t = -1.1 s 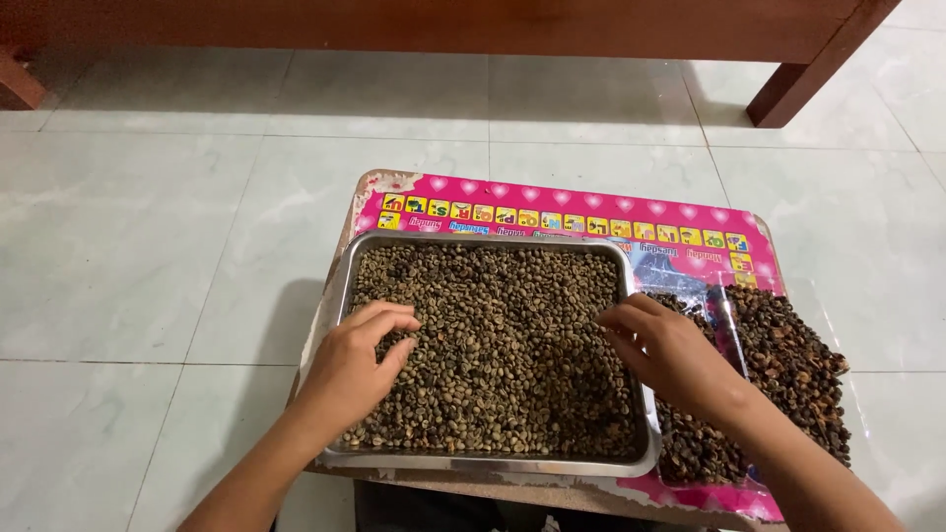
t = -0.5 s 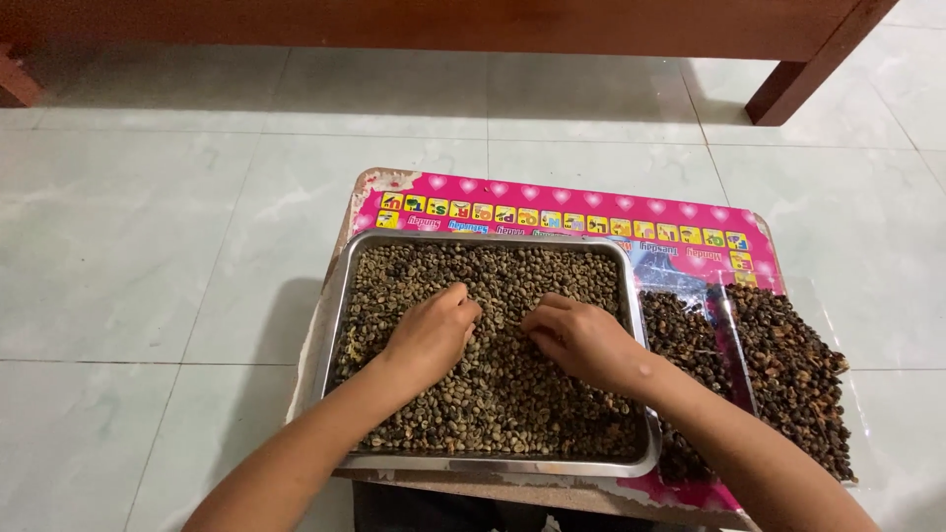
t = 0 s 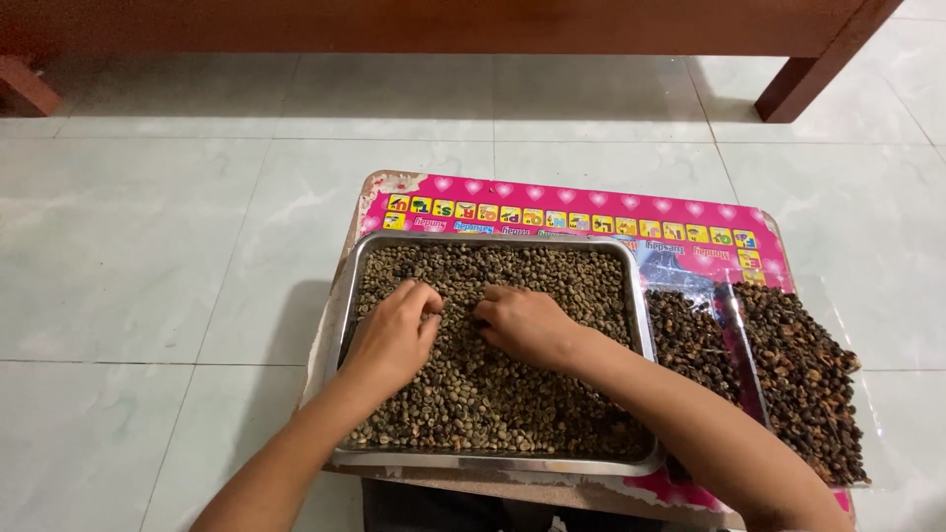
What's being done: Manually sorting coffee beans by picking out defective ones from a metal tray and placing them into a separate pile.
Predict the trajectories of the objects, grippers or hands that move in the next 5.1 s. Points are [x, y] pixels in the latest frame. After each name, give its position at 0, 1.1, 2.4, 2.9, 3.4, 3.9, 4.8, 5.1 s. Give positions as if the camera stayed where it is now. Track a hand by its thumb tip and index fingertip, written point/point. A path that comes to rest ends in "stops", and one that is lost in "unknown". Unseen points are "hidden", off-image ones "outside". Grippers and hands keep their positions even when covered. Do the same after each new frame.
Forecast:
left hand: [427, 319]/[434, 313] [421, 380]/[428, 374] [514, 364]/[521, 350] [408, 319]/[415, 316] [446, 342]/[445, 338] [414, 303]/[417, 294] [398, 269]/[412, 264] [436, 282]/[447, 263]
right hand: [490, 327]/[489, 320] [494, 377]/[504, 369] [519, 335]/[492, 349] [697, 383]/[692, 358] [500, 290]/[490, 286] [548, 329]/[537, 331] [537, 296]/[523, 298] [517, 239]/[509, 243]

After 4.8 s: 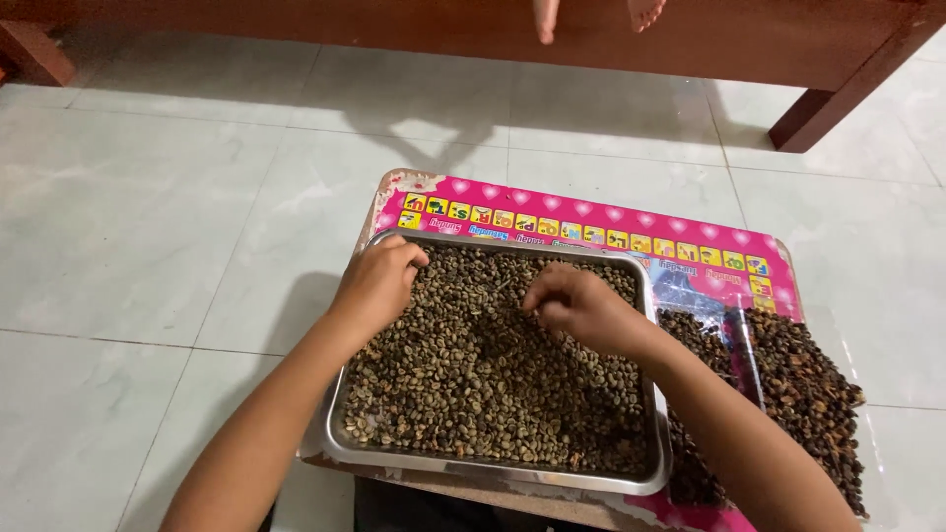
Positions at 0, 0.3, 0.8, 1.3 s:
left hand: [409, 271]/[423, 267] [446, 288]/[458, 269] [430, 272]/[443, 273] [444, 272]/[451, 268]
right hand: [548, 309]/[535, 310] [532, 250]/[522, 253] [494, 332]/[488, 328] [513, 256]/[500, 257]

